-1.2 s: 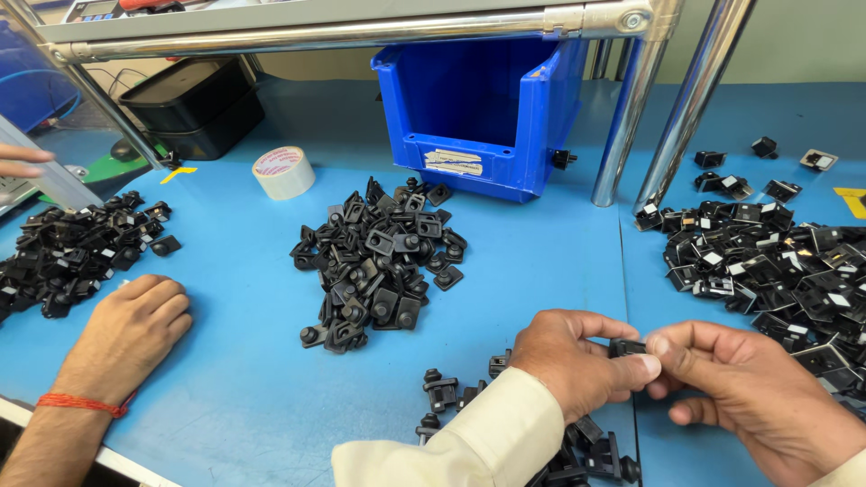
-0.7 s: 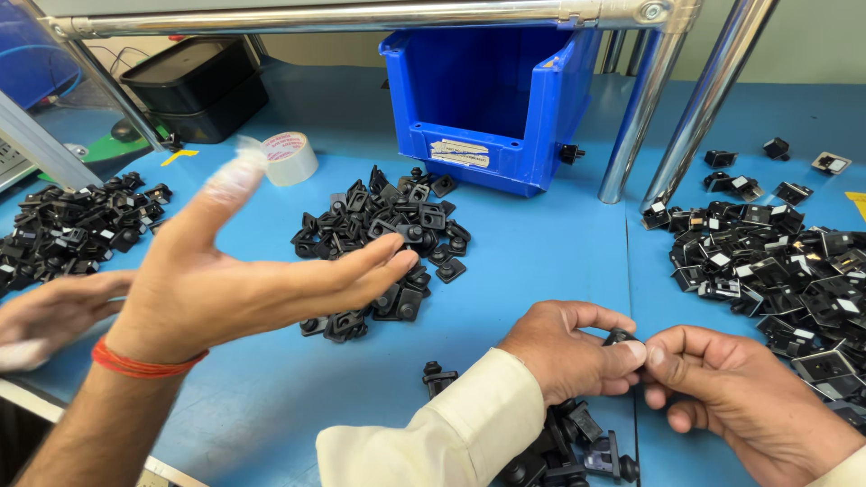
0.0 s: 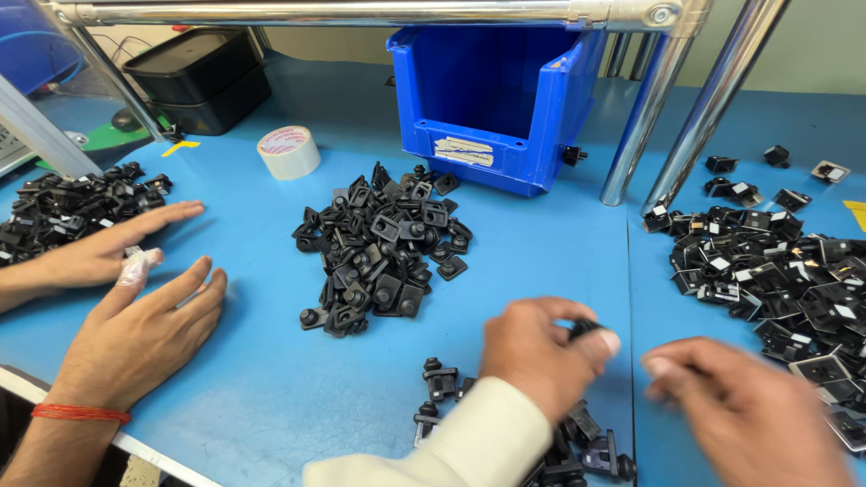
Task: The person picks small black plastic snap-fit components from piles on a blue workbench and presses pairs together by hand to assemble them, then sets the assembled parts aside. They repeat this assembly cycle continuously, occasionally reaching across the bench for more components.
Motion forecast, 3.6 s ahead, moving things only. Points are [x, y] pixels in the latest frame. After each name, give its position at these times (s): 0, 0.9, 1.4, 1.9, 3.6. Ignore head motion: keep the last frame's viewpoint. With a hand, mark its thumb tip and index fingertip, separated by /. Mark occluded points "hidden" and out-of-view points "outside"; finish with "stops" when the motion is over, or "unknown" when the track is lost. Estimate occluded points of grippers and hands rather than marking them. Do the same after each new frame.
black plastic snap-fit component: [585, 330] [562, 366] [495, 359] [422, 347] [543, 404]
left hand: [615, 336]/[601, 324] [583, 367]/[572, 356] [508, 359]/[505, 348] [422, 347]/[429, 335] [546, 415]/[556, 396]
right hand: [674, 364]/[673, 353] [736, 300]/[740, 254] [711, 297]/[710, 268] unknown

